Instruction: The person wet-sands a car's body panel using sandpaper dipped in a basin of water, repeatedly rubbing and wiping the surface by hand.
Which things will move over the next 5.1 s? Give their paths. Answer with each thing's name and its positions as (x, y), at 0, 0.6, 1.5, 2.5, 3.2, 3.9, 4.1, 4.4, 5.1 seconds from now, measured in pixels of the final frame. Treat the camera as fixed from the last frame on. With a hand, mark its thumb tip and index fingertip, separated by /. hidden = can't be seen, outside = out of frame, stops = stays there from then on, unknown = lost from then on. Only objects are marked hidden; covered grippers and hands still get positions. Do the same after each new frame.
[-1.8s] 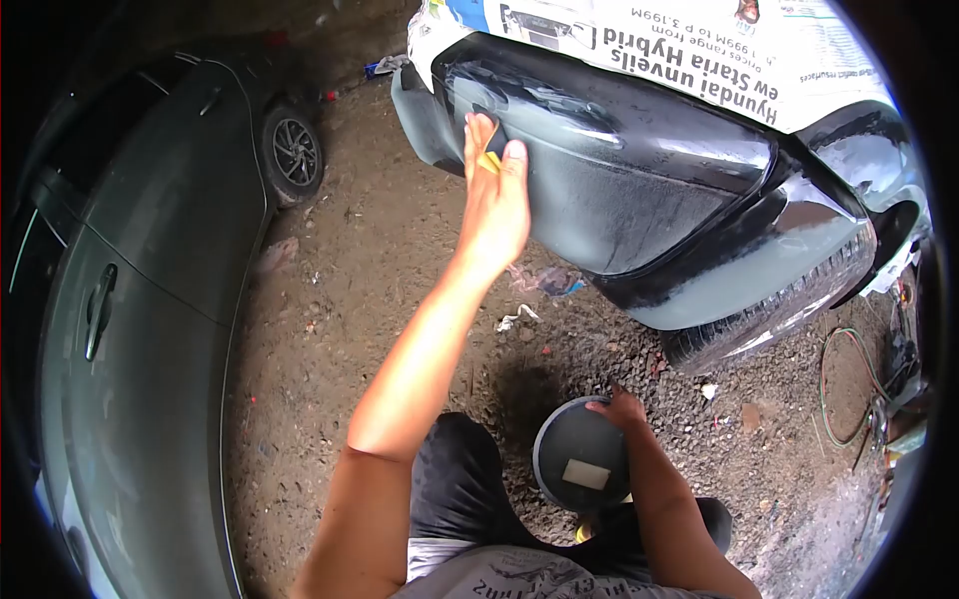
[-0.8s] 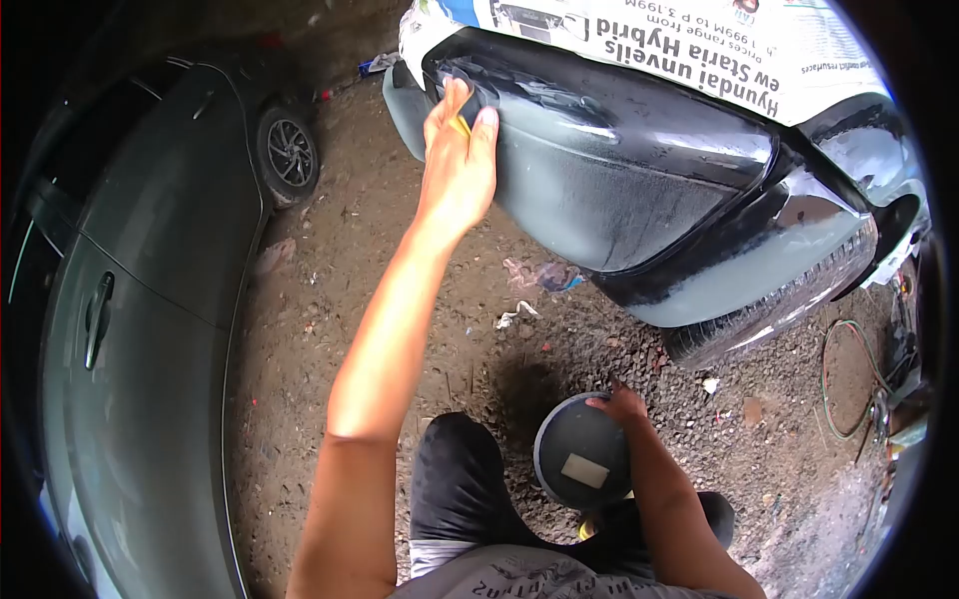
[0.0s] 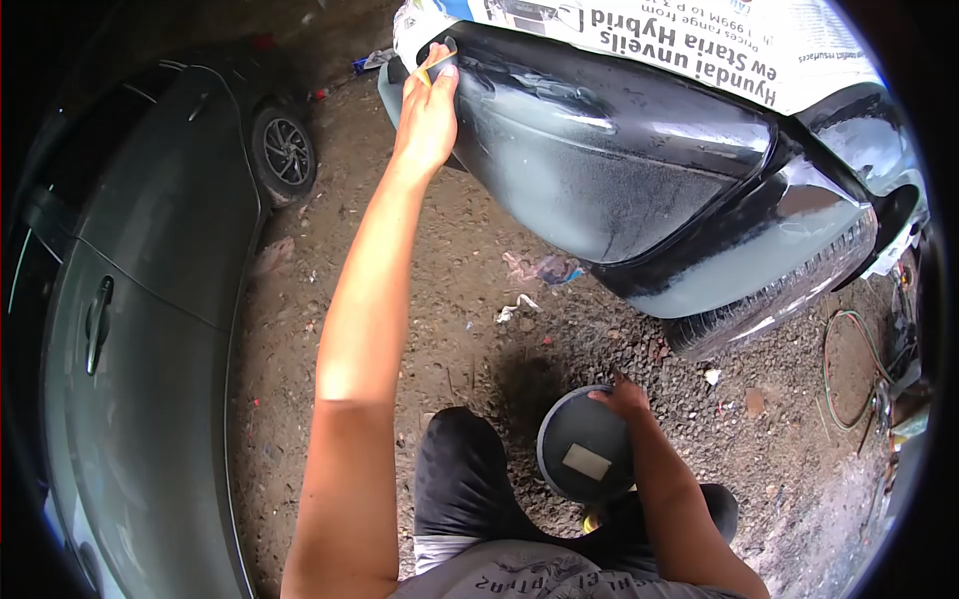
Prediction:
dark sandpaper with yellow backing pad: (437, 66) (460, 59) (448, 84) (447, 74) (444, 67) (452, 89) (440, 75) (438, 83) (431, 66)
left hand: (452, 69)/(443, 48) (477, 82)/(466, 49) (463, 85)/(445, 55) (468, 82)/(445, 61) (455, 66)/(440, 52) (475, 82)/(437, 70) (466, 62)/(429, 61) (453, 82)/(440, 67) (445, 67)/(442, 58)

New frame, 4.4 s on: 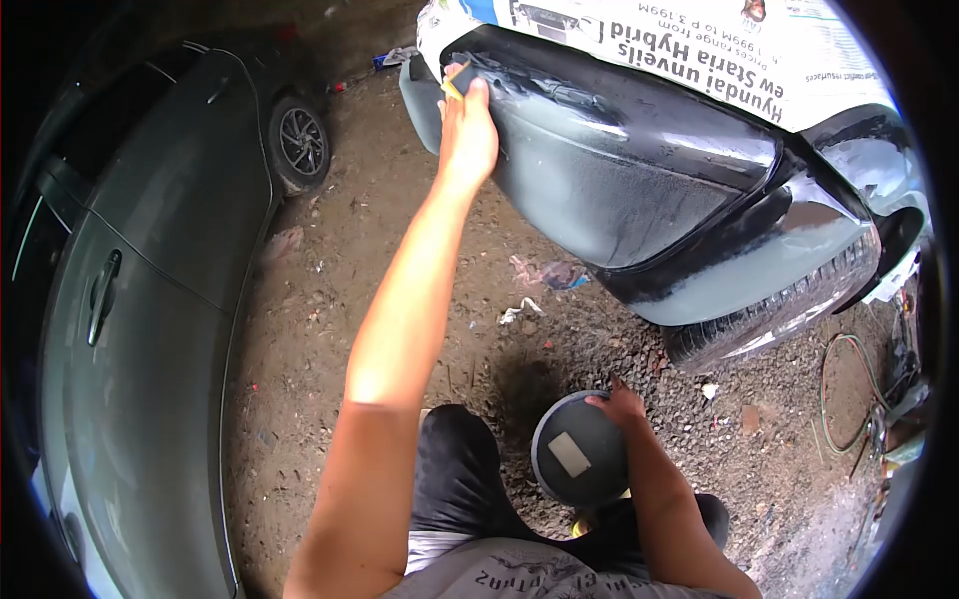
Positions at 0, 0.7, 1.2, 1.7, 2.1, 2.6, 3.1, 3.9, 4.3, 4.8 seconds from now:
dark sandpaper with yellow backing pad: (460, 82) (455, 66) (503, 105) (576, 350) (602, 422) (614, 349) (612, 113) (592, 116) (599, 105) (584, 103)
left hand: (475, 83)/(463, 67) (468, 68)/(466, 59) (526, 105)/(486, 64) (583, 379)/(582, 351) (595, 416)/(592, 399) (576, 365)/(574, 353) (566, 364)/(563, 353) stops
right hand: (586, 401)/(618, 372) (586, 400)/(619, 373) (587, 401)/(617, 375) (602, 370)/(595, 368) (601, 438)/(602, 432) (610, 393)/(607, 379) (588, 139)/(614, 87) (573, 139)/(584, 87) (579, 133)/(588, 77) (568, 131)/(584, 82)

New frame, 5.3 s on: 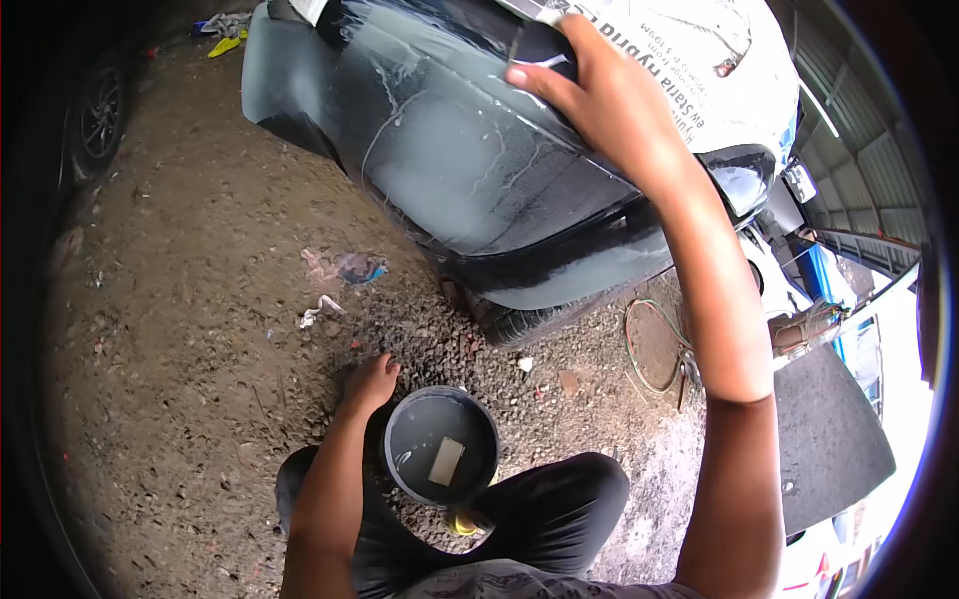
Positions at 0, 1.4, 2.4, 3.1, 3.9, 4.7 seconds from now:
dark sandpaper with yellow backing pad: (544, 51) (554, 132) (444, 66) hidden hidden hidden
right hand: (513, 77)/(557, 42) (560, 167)/(550, 105) (447, 81)/(455, 29) (415, 84)/(411, 38) (397, 62)/(393, 18) (354, 35)/outside

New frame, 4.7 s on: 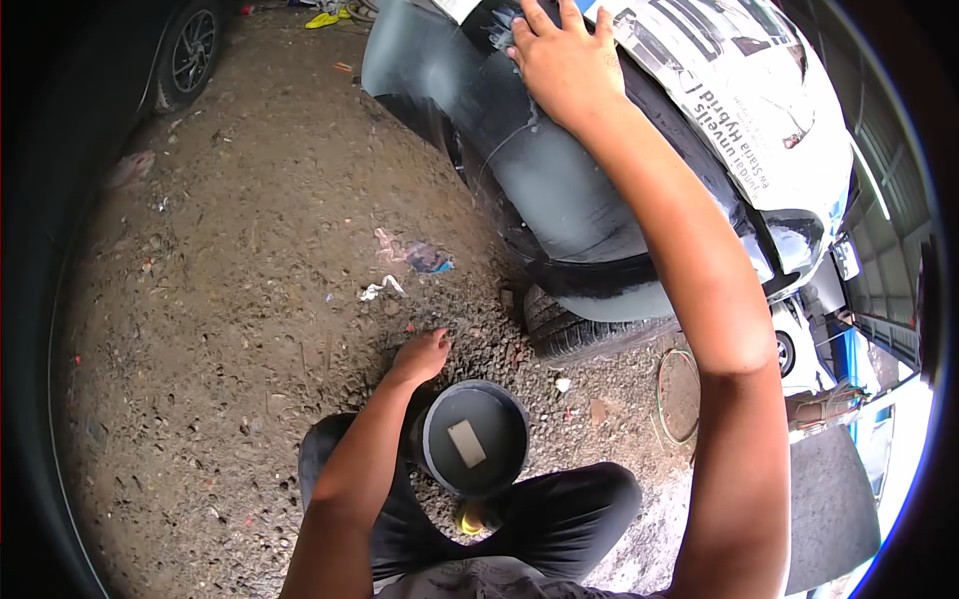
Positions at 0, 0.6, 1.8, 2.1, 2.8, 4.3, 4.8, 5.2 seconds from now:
dark sandpaper with yellow backing pad: hidden hidden (536, 403) (541, 401) hidden hidden (597, 221) (551, 124)
left hand: (446, 341)/(443, 330) (448, 341)/(442, 328) (590, 60)/(569, 25) (656, 175)/(640, 94) (495, 417)/(498, 406) (502, 439)/(480, 433) (626, 233)/(579, 176) (593, 98)/(540, 83)
right hand: (515, 46)/(521, 12) (560, 96)/(567, 54) (545, 414)/(539, 394) (549, 409)/(538, 390) (500, 424)/(491, 419) (500, 380)/(507, 389) (500, 379)/(497, 391) (502, 380)/(498, 389)

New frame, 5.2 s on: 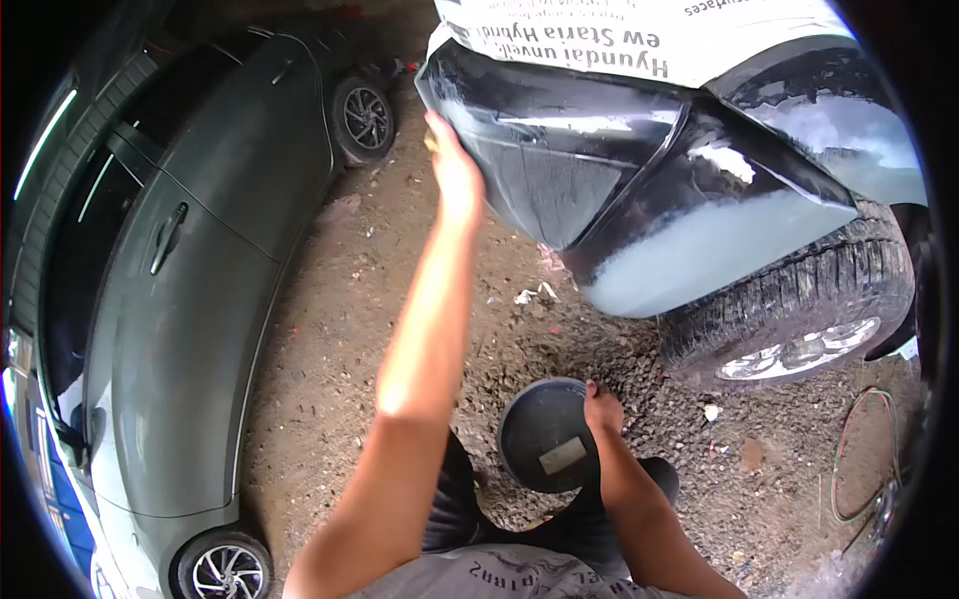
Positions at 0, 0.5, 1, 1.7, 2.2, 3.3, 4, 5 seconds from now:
dark sandpaper with yellow backing pad: (447, 145) (507, 212) (503, 194) (532, 235) (561, 227) (546, 229) (439, 125) (513, 243)
left hand: (435, 116)/(446, 115) (535, 222)/(488, 174) (532, 196)/(473, 145) (564, 280)/(557, 225) (587, 273)/(601, 216) (582, 270)/(590, 215) (453, 120)/(434, 97) (521, 248)/(501, 219)

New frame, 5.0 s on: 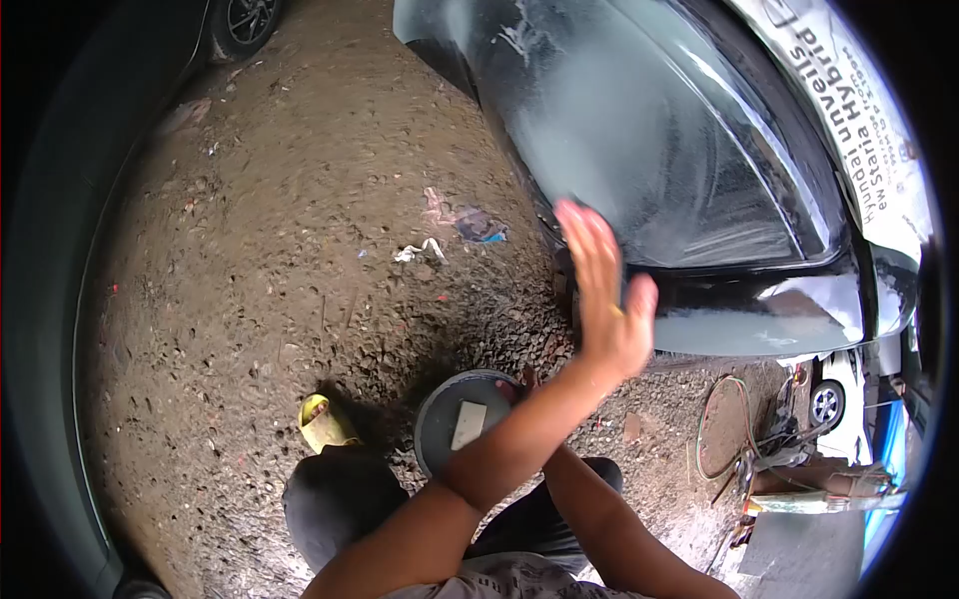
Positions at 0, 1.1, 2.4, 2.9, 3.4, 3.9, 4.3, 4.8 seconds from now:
dark sandpaper with yellow backing pad: (611, 258) (520, 161) (506, 142) (575, 259) (583, 228) (566, 219) (544, 195) (436, 98)
left hand: (646, 281)/(573, 202) (548, 152)/(487, 114) (524, 132)/(485, 95) (605, 265)/(553, 188) (612, 237)/(551, 167) (592, 223)/(533, 169) (565, 193)/(510, 148) (401, 106)/(439, 77)

